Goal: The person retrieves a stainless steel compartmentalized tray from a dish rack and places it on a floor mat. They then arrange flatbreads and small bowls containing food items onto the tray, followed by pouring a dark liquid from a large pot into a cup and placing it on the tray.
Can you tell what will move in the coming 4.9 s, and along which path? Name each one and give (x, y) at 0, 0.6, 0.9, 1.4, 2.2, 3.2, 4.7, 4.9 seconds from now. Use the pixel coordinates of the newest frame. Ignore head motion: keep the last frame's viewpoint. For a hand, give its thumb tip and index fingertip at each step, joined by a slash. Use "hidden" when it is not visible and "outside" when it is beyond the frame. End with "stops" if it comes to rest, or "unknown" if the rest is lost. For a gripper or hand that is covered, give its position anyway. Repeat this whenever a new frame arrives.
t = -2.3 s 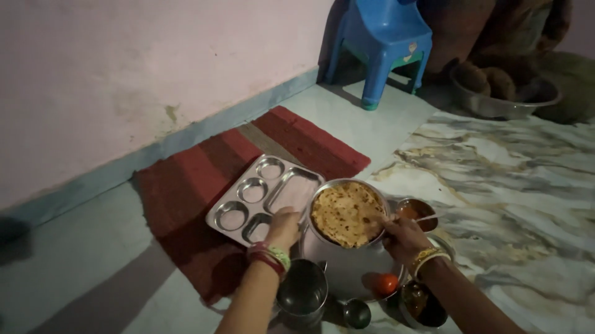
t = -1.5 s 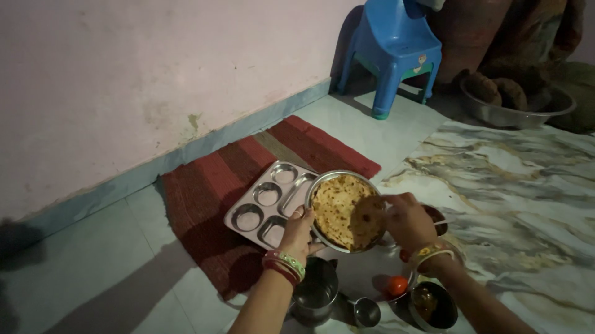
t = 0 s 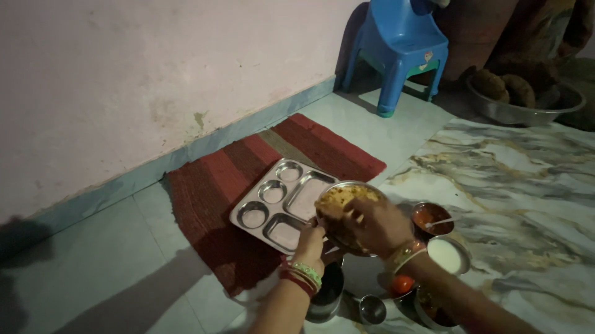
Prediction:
small round steel plate: (351, 218) (362, 218) (357, 217) (360, 216) (337, 241) (336, 209) (385, 219) (410, 225)
stack of flatbreads: (348, 215) (357, 219) (353, 217) (357, 216) (429, 227) (429, 237) (386, 219) (410, 225)
single spotted flatbread: hidden hidden hidden hidden (339, 240) (368, 259) stops
left hand: (324, 226)/(329, 215) (321, 219)/(328, 212) (323, 220)/(326, 212) (327, 217)/(330, 208) (321, 230)/(315, 224) (338, 216)/(333, 202) (348, 214)/(346, 207) (361, 214)/(364, 209)
right hand: (347, 217)/(347, 212) (386, 207)/(385, 200) (376, 217)/(387, 197) (370, 215)/(378, 209) (449, 214)/(437, 213) (450, 222)/(438, 221) (424, 214)/(417, 214) (448, 224)/(440, 223)

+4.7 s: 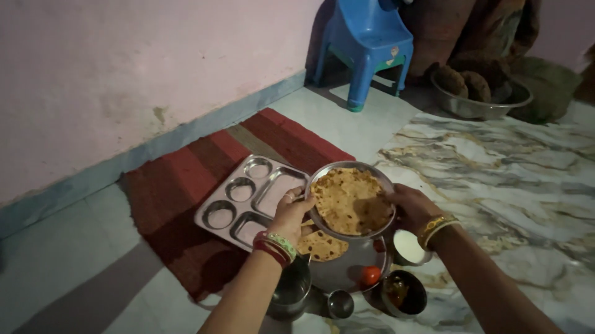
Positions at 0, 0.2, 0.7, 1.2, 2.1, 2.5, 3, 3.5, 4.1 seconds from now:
small round steel plate: (351, 200) (375, 205) (428, 225) (424, 253) (413, 221) (419, 220) (420, 223) (398, 203) (370, 183)
stack of flatbreads: (351, 200) (376, 205) (427, 225) (423, 252) (412, 220) (419, 220) (420, 223) (396, 203) (371, 183)
left hand: (313, 196)/(311, 190) (327, 196)/(330, 191) (336, 202)/(340, 196) (338, 203)/(341, 197) (332, 204)/(337, 199) (329, 201)/(335, 196) (329, 201)/(333, 197) (339, 207)/(341, 201) (342, 195)/(345, 187)
right hand: (388, 193)/(382, 194) (410, 202)/(403, 202) (459, 237)/(458, 237) (453, 269)/(452, 269) (439, 235)/(437, 236) (446, 232)/(451, 231) (449, 237)/(450, 236) (427, 235)/(426, 224) (429, 187)/(419, 185)

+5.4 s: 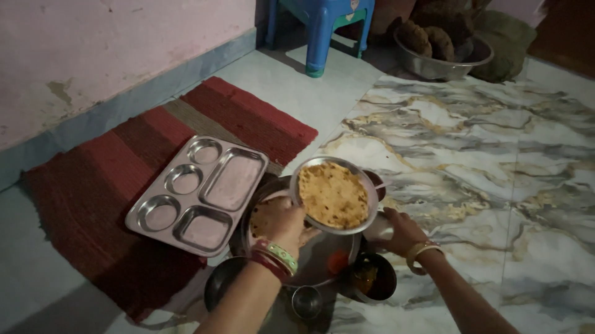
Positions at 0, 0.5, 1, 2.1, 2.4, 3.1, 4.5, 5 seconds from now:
steel compartment tray: (198, 193) (198, 193) (198, 193) (198, 193) (198, 193) (198, 193) (198, 193) (176, 178)
small round steel plate: (334, 195) (375, 229) (377, 232) (392, 218) stops
stack of flatbreads: (333, 195) (377, 229) (378, 232) (381, 210) stops
small steel bowl of pickle: (373, 277) (373, 277) (373, 277) (375, 287) (371, 240) (349, 144) (316, 149) (316, 149)
steel jug with handle: (226, 286) (226, 286) (226, 286) (226, 286) (226, 286) (226, 286) (226, 286) (209, 280)
left hand: (306, 200)/(309, 191) (351, 234)/(351, 227) (345, 236)/(339, 230) (286, 170)/(289, 163) (289, 180)/(295, 173) (291, 179)/(296, 172) (232, 208)/(235, 197) (205, 231)/(210, 234)
right hand: (375, 241)/(386, 209) (409, 226)/(405, 219) (412, 231)/(411, 223) (390, 283)/(385, 276) (391, 251)/(388, 242) (367, 151)/(369, 149) (264, 244)/(252, 225) (246, 311)/(214, 250)

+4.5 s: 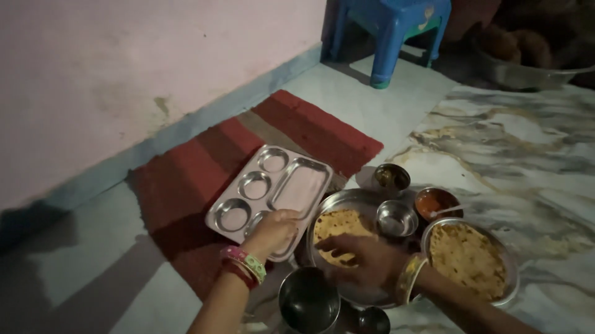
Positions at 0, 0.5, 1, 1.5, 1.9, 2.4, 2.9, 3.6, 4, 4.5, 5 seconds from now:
steel compartment tray: (270, 199) (273, 199) (267, 196) (269, 190) (273, 184) (279, 168) (292, 169) (299, 170) (302, 174) (327, 188) (330, 190)
small round steel plate: (470, 262) (470, 262) (470, 262) (470, 262) (470, 262) (470, 262) (470, 262) (470, 262) (470, 262) (456, 248) (478, 245)
stack of flatbreads: (468, 262) (468, 262) (468, 262) (468, 262) (468, 262) (468, 262) (468, 262) (468, 262) (468, 262) (457, 249) (478, 246)
steel jug with handle: (309, 301) (296, 304) (297, 293) (325, 266) (431, 268) (436, 300) stops
left hand: (296, 226)/(298, 215) (267, 244)/(271, 248) (259, 243)/(262, 241) (269, 227)/(275, 230) (274, 216)/(277, 215) (277, 202)/(279, 202) (280, 202)/(283, 206) (285, 204)/(287, 206) (282, 210)/(282, 209) (298, 221)/(299, 220) (303, 222)/(304, 222)
right hand: (329, 269)/(316, 247) outside/(280, 267) (306, 323)/(276, 263) (330, 303)/(318, 228) (426, 297)/(411, 214) (438, 330)/(421, 249) (435, 325)/(422, 247) (441, 320)/(426, 255) (488, 272)/(496, 265) (484, 271)/(484, 272) (529, 253)/(520, 246)

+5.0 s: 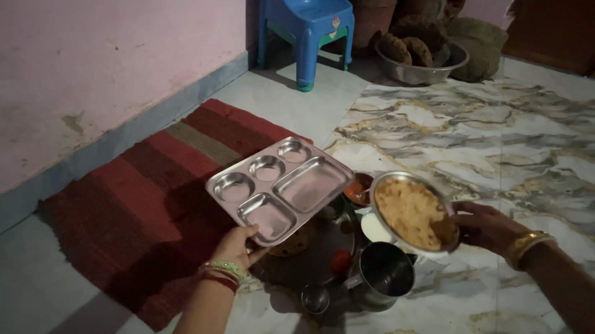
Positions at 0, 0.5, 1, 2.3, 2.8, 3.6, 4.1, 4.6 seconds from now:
steel compartment tray: (280, 187) (304, 201) (307, 196) (369, 176) (358, 169) (322, 195) (307, 218) (304, 219)
small round steel plate: (414, 214) (386, 271) (388, 277) (399, 296) stops
stack of flatbreads: (413, 214) (389, 272) (388, 277) (398, 296) stops
left hand: (256, 224)/(258, 224) (272, 236)/(270, 233) (275, 233)/(274, 227) (277, 206)/(279, 214) (247, 176)/(266, 180) (257, 206)/(254, 196) (238, 230)/(236, 220) (236, 234)/(234, 224)
right hand: (454, 215)/(447, 210) (421, 244)/(414, 239) (420, 252)/(415, 245) (413, 161)/(420, 145) (414, 156)/(422, 146) (375, 171)/(390, 162) (379, 179)/(378, 171) (400, 253)/(398, 242)

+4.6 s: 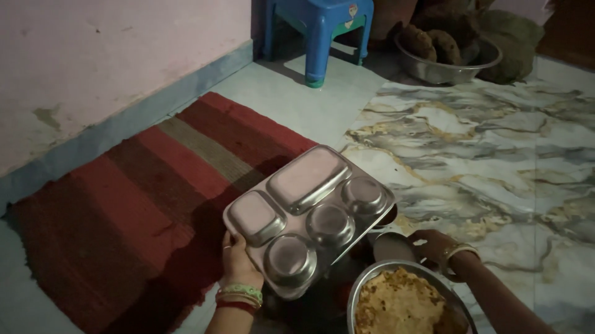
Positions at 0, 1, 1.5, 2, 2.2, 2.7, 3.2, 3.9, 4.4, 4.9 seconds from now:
steel compartment tray: (310, 218) (325, 226) (333, 223) (335, 220) (334, 223) (334, 228) (334, 221) stops
left hand: (239, 231)/(236, 221) (258, 237)/(255, 229) (271, 240)/(270, 225) (276, 234)/(268, 226) (273, 235)/(268, 228) (267, 235)/(271, 227) (273, 220)/(273, 218) (260, 226)/(246, 206) (254, 222)/(241, 188) (221, 209)/(203, 183)
right hand: (408, 254)/(406, 243) (407, 201)/(402, 203) (414, 212)/(410, 207) (413, 212)/(409, 209) (413, 214)/(407, 211) (401, 204)/(403, 195) (386, 209)/(373, 193) (311, 215)/(295, 209) (265, 222)/(252, 183) (239, 221)/(215, 179)

